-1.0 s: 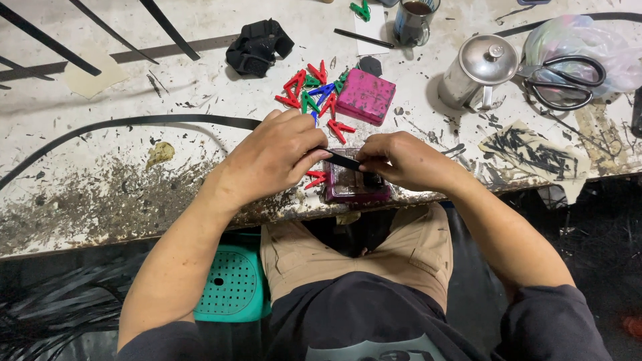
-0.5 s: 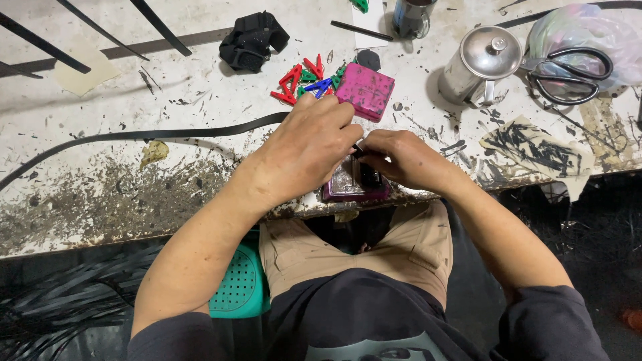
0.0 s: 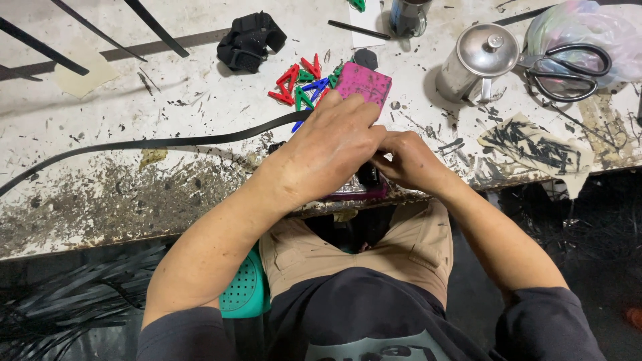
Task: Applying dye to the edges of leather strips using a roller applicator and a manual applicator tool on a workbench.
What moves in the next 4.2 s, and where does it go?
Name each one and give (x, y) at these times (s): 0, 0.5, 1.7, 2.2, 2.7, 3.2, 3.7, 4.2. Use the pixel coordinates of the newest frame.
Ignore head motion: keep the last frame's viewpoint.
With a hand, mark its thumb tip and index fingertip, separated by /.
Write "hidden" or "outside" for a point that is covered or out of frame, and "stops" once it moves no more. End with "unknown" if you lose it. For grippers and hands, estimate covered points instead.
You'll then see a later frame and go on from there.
long black leather strip: (196, 140) (199, 142) (194, 143) (192, 143) (206, 167) (148, 171) (163, 184) (182, 185)
left hand: (366, 142)/(366, 145) (358, 146)/(363, 150) (351, 160)/(351, 151) (329, 166)/(327, 160) (220, 180)/(208, 178) (36, 182)/(46, 180) (310, 171)/(312, 155) (322, 168)/(333, 173)
right hand: (370, 156)/(367, 158) (367, 159)/(362, 161) (376, 158)/(366, 158) (372, 159)/(363, 159) (363, 165)/(359, 159) (356, 162)/(367, 166) (365, 162)/(361, 163) (378, 158)/(367, 150)

